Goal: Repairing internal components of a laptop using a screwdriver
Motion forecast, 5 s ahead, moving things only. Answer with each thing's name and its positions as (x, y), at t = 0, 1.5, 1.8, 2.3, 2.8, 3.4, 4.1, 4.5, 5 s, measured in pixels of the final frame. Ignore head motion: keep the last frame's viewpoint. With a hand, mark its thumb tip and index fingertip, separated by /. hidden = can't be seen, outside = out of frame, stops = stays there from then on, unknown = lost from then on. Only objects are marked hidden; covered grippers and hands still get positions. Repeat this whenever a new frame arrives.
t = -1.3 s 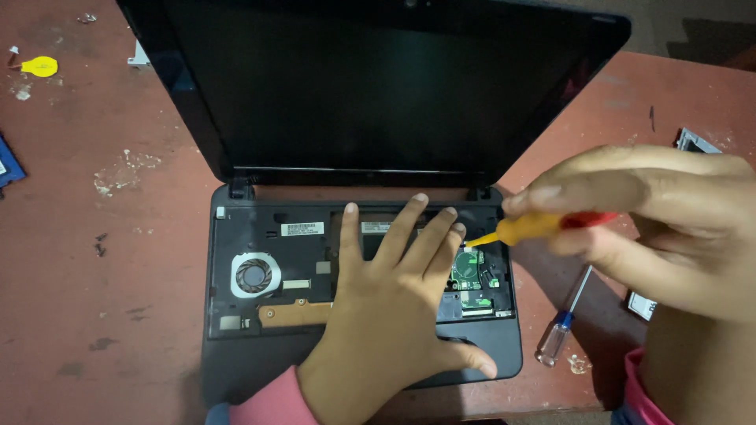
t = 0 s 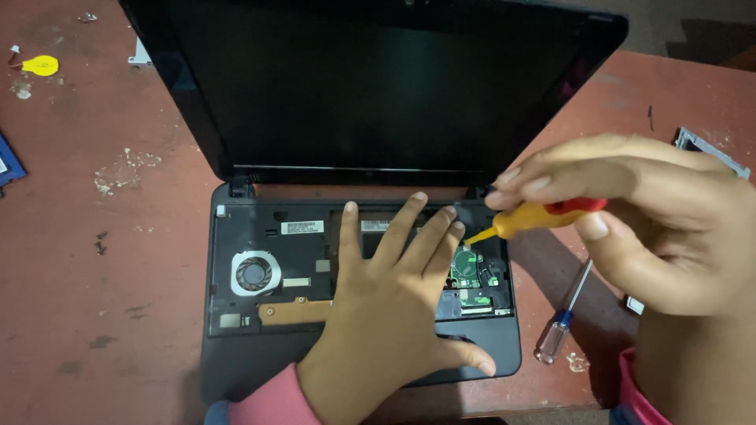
yellow screwdriver with red cap: (532, 217) (528, 215) (572, 190) (543, 219) (551, 238) (571, 228) (595, 216) (620, 242) (581, 306)
left hand: (493, 377)/(454, 230) (511, 303)/(488, 188) (573, 219)/(589, 154) (597, 241)/(594, 188) (602, 261)/(592, 211) (554, 218)/(605, 210) (608, 224)/(634, 196) (563, 239)/(663, 236) (569, 302)/(597, 288)
right hand: (581, 203)/(528, 192) outside/(511, 178) outside/(613, 100) (660, 77)/(614, 122) (624, 76)/(591, 117) (616, 74)/(585, 121) (609, 75)/(585, 124) (616, 75)/(587, 130) (562, 318)/(585, 233)

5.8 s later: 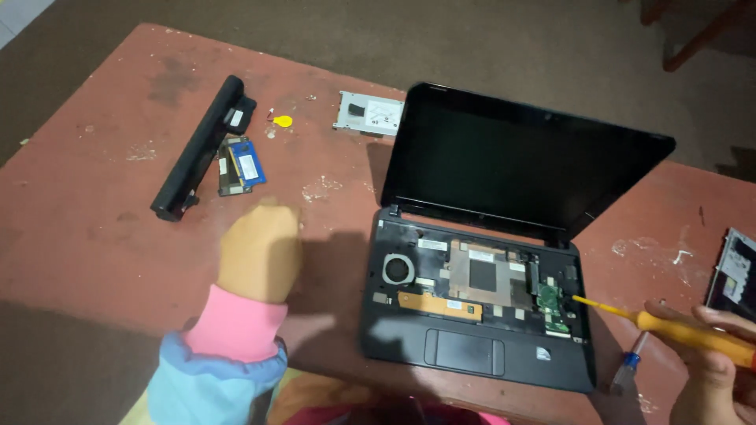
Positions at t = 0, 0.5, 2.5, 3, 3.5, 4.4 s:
yellow screwdriver with red cap: (671, 329) (661, 392) (637, 424) (674, 370) (703, 328) (644, 311)
left hand: (286, 234)/(289, 242) (435, 297)/(445, 288) (489, 368)/(492, 364) (460, 349)/(465, 334) (478, 359)/(474, 303) (489, 400)/(487, 317)
right hand: (712, 341)/(705, 306) (746, 420)/(697, 390) outside unknown

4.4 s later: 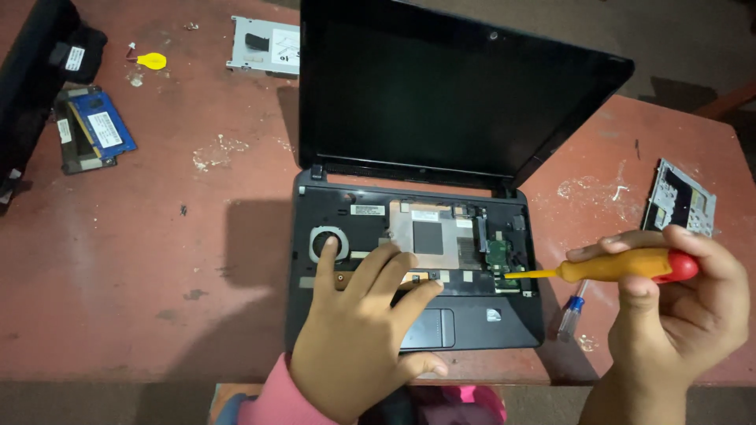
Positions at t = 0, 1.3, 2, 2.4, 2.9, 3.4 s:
yellow screwdriver with red cap: (597, 268) (569, 254) (568, 251) (571, 262) stops
left hand: (440, 377)/(433, 291) (455, 368)/(435, 279) (478, 359)/(466, 286) stops
right hand: (633, 276)/(672, 235) (606, 248)/(614, 222) (607, 234)/(613, 214) (589, 260)/(621, 228) (638, 271)/(622, 232) (596, 253)/(616, 231)

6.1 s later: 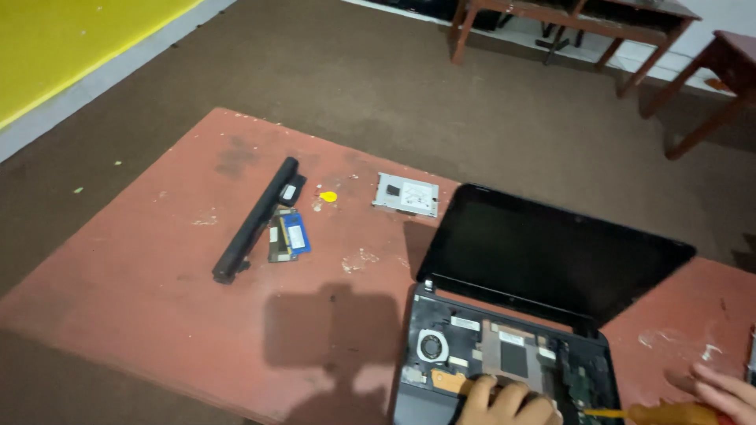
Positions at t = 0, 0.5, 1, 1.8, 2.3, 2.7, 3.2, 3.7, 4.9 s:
yellow screwdriver with red cap: (661, 416) (663, 421) (659, 409) (634, 393) (629, 384) (652, 397) outside outside outside
left hand: (563, 417)/(550, 423) (560, 407)/(558, 407) outside/(545, 405) outside/(549, 399) outside/(546, 400) outside/(552, 404) outside/(571, 417) (311, 305)/(323, 291) (329, 301)/(328, 296)
right hand: outside/(690, 375) outside/(689, 410) (677, 423)/(684, 401) (632, 391)/(643, 386) (626, 387)/(628, 374) (632, 390)/(667, 382) outside outside outside

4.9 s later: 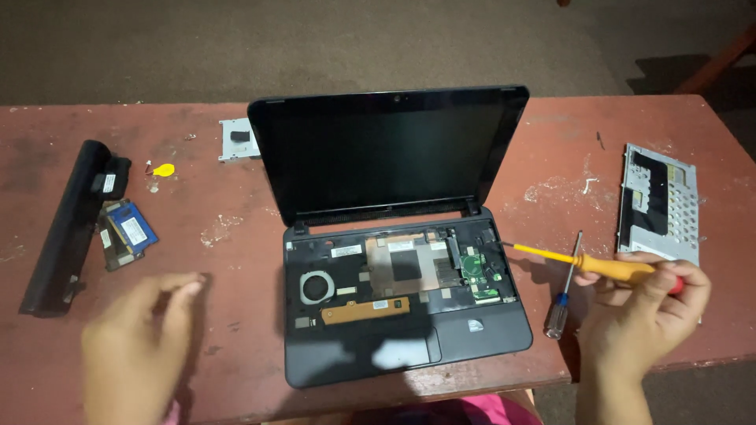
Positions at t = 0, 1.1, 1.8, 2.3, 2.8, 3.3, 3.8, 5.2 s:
yellow screwdriver with red cap: (602, 267) (579, 400) (559, 392) (570, 390) (541, 290) (472, 276) (424, 268) (429, 264)
left hand: (192, 289)/(193, 282) (416, 384)/(406, 380) (433, 364)/(431, 374) (448, 353)/(441, 317) (425, 373)/(395, 299) (420, 356)/(401, 299) (417, 359)/(402, 301) (456, 269)/(435, 245)
right hand: (665, 272)/(669, 270) (690, 421)/(685, 397) (588, 373)/(523, 405) (621, 375)/(575, 375) (601, 282)/(583, 286) (499, 283)/(513, 268) (451, 270)/(431, 266) (503, 141)/(493, 117)

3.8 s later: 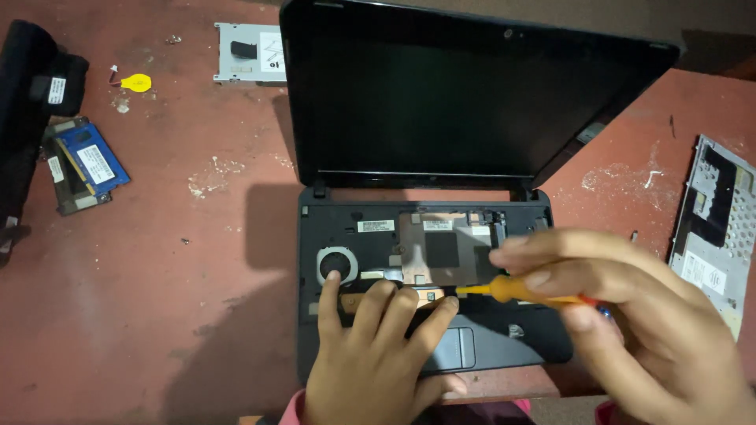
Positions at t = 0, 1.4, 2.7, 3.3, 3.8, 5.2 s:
yellow screwdriver with red cap: (520, 289) (561, 305) hidden (583, 292) hidden (576, 304)
left hand: (474, 385)/(450, 301) (604, 321)/(575, 280) (547, 302)/(605, 293) (576, 292)/(613, 271) (584, 307)/(595, 299) (576, 305)/(607, 279)
right hand: (567, 304)/(529, 288) (627, 119)/(606, 80) (607, 124)/(577, 91) (605, 121)/(572, 132) stops

